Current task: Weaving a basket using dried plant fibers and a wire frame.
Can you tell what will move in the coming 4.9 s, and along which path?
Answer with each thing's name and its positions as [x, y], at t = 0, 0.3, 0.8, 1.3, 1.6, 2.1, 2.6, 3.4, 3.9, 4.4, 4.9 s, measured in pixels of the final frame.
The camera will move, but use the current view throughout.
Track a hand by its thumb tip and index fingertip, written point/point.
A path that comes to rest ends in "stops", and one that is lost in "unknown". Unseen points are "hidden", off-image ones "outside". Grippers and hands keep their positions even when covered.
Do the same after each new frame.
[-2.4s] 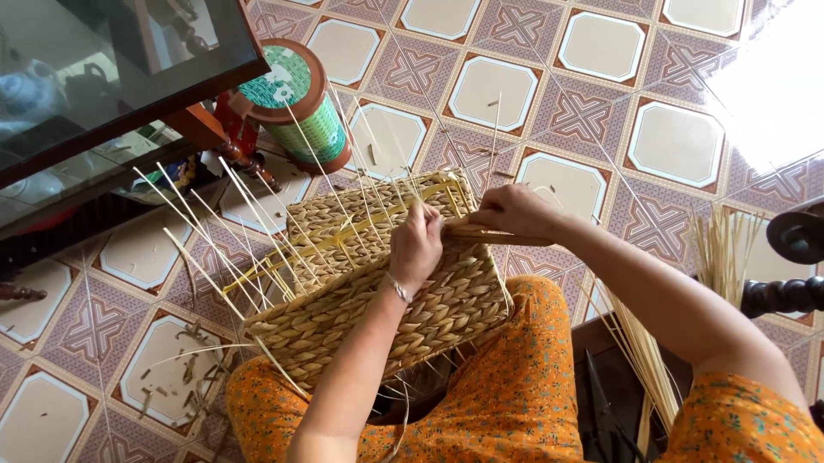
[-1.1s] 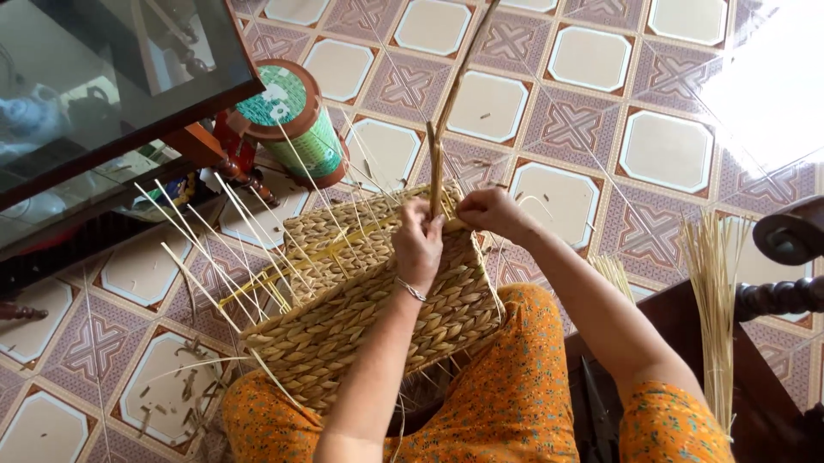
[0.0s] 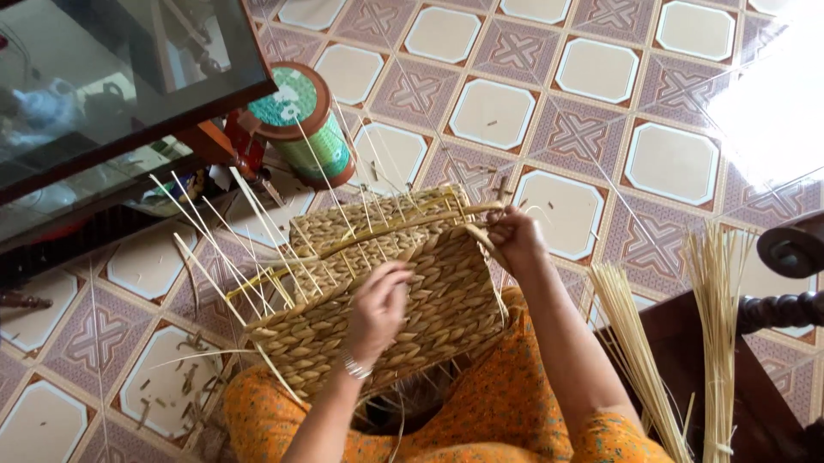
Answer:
woven basket on wire frame: [376, 291] [369, 300] [365, 308] [367, 298] [368, 302] [367, 296] [356, 290] [438, 337] stops
bundle of thin pale sticks: [644, 373] [644, 373] [644, 373] [644, 373] [644, 373] [654, 391] [663, 408] [695, 407] [673, 434] [699, 423] outside
single thin pale stick: hidden hidden hidden hidden hidden hidden hidden hidden [586, 377] [564, 341] [514, 349]
long dried fiber strand: [386, 229] [477, 232] [485, 210] [599, 240] [627, 198] [658, 221] [556, 227] stops
left hand: [402, 280]/[408, 274] [264, 336]/[257, 323] [249, 322]/[266, 333] [234, 319]/[251, 328] [234, 322]/[250, 327] [231, 325]/[241, 329] [220, 344]/[192, 333] [504, 370]/[506, 355] [575, 354]/[577, 359] [503, 296]/[509, 303] [379, 252]/[388, 255]
right hand: [503, 219]/[504, 208] [473, 209]/[467, 213] [527, 216]/[508, 224] [578, 232]/[557, 241] [590, 203]/[570, 218] [597, 214]/[575, 215] [626, 380]/[651, 373] [662, 386]/[667, 385] [632, 408]/[639, 405] [669, 393]/[679, 391] [686, 380]/[701, 372]

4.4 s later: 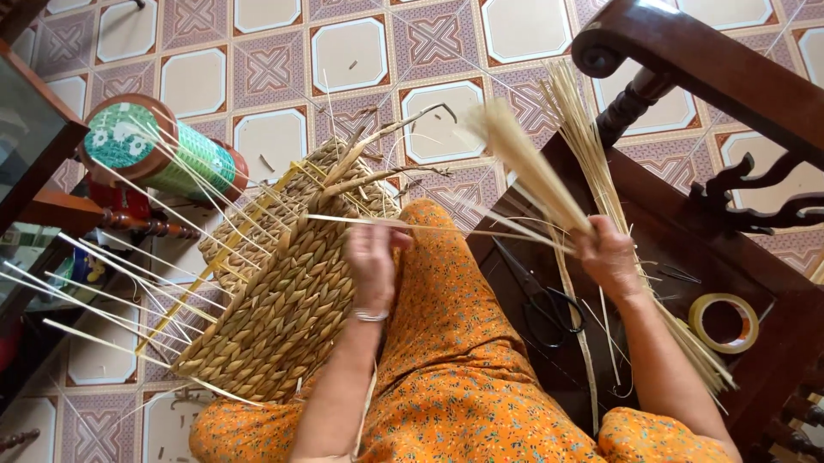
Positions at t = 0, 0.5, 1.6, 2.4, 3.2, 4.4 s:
woven basket on wire frame: [290, 280] [290, 280] [284, 260] [286, 265] [279, 267] [278, 280]
bundle of thin pale sticks: [586, 238] [632, 277] [616, 235] stops
single thin pale stick: [457, 230] [408, 257] [488, 212] [410, 239] [401, 229] [395, 222]
long dried fiber strand: [373, 136] [373, 136] [373, 136] [376, 127] [455, 98] [306, 330]
left hand: [380, 219]/[389, 222] [239, 235]/[249, 234] [378, 169]/[381, 167] [350, 159]/[349, 164] [315, 198]/[331, 200] [335, 186]/[325, 189]
right hand: [573, 228]/[581, 223] [584, 211]/[592, 198] [520, 141]/[526, 119] [365, 197]/[356, 191] [354, 178]/[345, 176] [330, 172]/[332, 191]

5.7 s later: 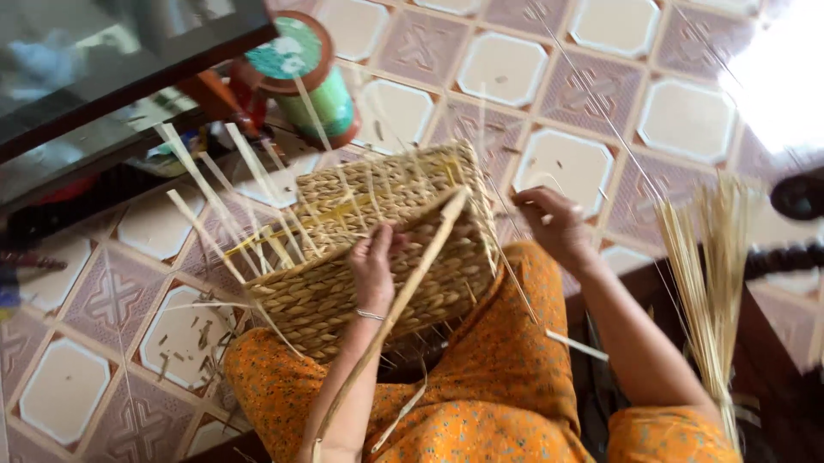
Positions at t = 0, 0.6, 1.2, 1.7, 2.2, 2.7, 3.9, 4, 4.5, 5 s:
woven basket on wire frame: [376, 255] [400, 238] [386, 242] [375, 253] [375, 250] [378, 249] [389, 243] [388, 239] [396, 238] [390, 245]
black scissors: [616, 361] [616, 361] [661, 414] [494, 329] [446, 270] [515, 340] [675, 413] [663, 434] [632, 391] hidden
long dried fiber strand: [390, 315] [390, 315] [390, 315] [390, 315] [390, 315] [390, 315] [337, 279] [334, 267] [287, 224] [267, 233]
left hand: [389, 225]/[399, 224] [369, 208]/[380, 209] [380, 215]/[383, 218] [383, 218]/[387, 219] [383, 221]/[387, 221] [353, 231]/[349, 232] [431, 173]/[427, 172] [427, 169]/[424, 169] [426, 172]/[422, 169] [439, 181]/[433, 168]
right hand: [522, 206]/[515, 197] [628, 388]/[632, 380] [657, 416]/[665, 400] [522, 335]/[493, 319] [468, 268]/[448, 277] [511, 344]/[499, 310] [668, 448]/[689, 411] [656, 457]/[679, 424] [612, 397]/[623, 365] [470, 189]/[454, 161]

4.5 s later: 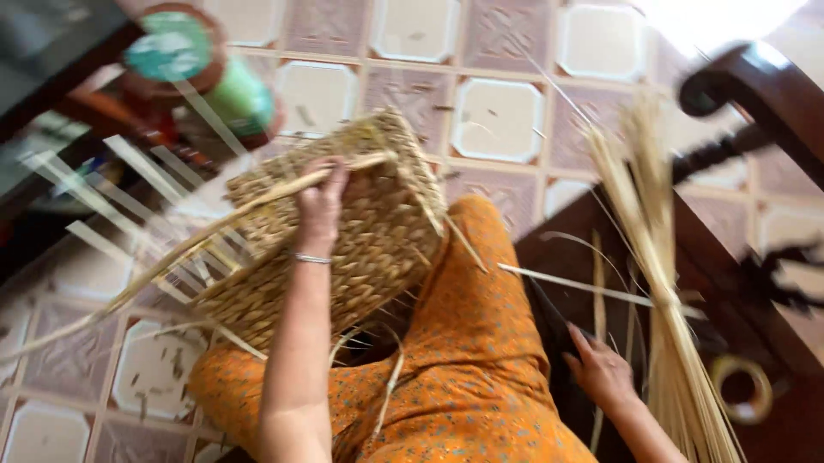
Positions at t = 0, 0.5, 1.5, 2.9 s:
woven basket on wire frame: [324, 238] [314, 246] [315, 250] [319, 255]
long dried fiber strand: [187, 247] [168, 260] [257, 271] [379, 288]
left hand: [341, 165]/[337, 162] [350, 173]/[342, 160] [320, 208]/[332, 186] [364, 188]/[366, 191]
right hand: [563, 349]/[568, 316] [386, 175]/[363, 149] [367, 182]/[366, 178] [357, 175]/[357, 175]

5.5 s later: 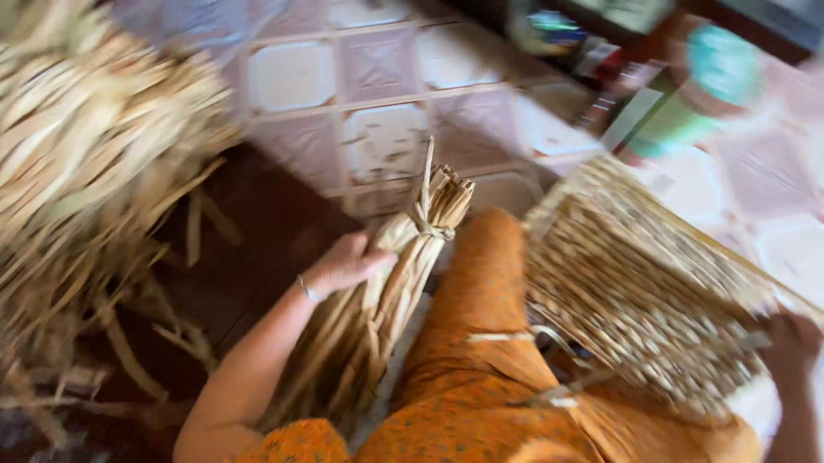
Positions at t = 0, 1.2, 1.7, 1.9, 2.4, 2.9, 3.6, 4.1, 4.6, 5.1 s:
small tied bundle of dried fibers: [380, 296] [524, 336] [534, 329] [518, 326] [505, 325] [504, 324] [350, 334] [312, 350] [539, 274] [539, 274]
flat dried fiber strand: hidden hidden hidden hidden hidden hidden hidden hidden [432, 300] [572, 351]
left hand: [394, 257]/[386, 248] [524, 325]/[540, 265] [520, 312]/[532, 254] [518, 311]/[531, 253] [509, 310]/[516, 250] [478, 350]/[482, 259] [347, 336]/[341, 278] [389, 308]/[376, 282] [395, 303]/[397, 297] [567, 355]/[553, 362]

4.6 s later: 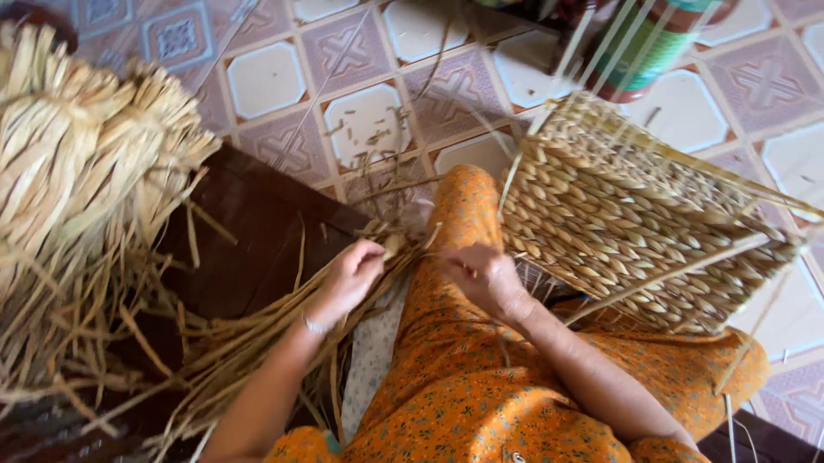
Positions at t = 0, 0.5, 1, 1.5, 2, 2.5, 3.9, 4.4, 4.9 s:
woven basket on wire frame: [644, 219] [644, 219] [644, 219] [644, 219] [660, 191] [652, 194] [647, 198] [644, 197] [639, 201]
long dried fiber strand: [631, 289] [631, 289] [631, 289] [631, 289] [670, 266] [674, 270] [654, 271] [628, 158] [737, 68]
flat dried fiber strand: [412, 253] [547, 275] [570, 224] [577, 197] [587, 168] [581, 169] [569, 170] [560, 174] [552, 177]
left hand: [379, 264]/[380, 258] [541, 278]/[530, 289] [520, 228]/[517, 232] [705, 234]/[702, 230] [758, 204]/[757, 195] [746, 217]/[755, 212] [735, 228]/[770, 204] [725, 202]/[722, 198] [742, 195]/[735, 193]
right hand: [448, 265]/[451, 257] [595, 260]/[578, 259] [730, 266]/[720, 263] [727, 249]/[728, 245] [772, 219]/[782, 214] [767, 232]/[779, 227] [759, 206]/[764, 207] [748, 212]/[749, 203] [748, 212]/[746, 217]

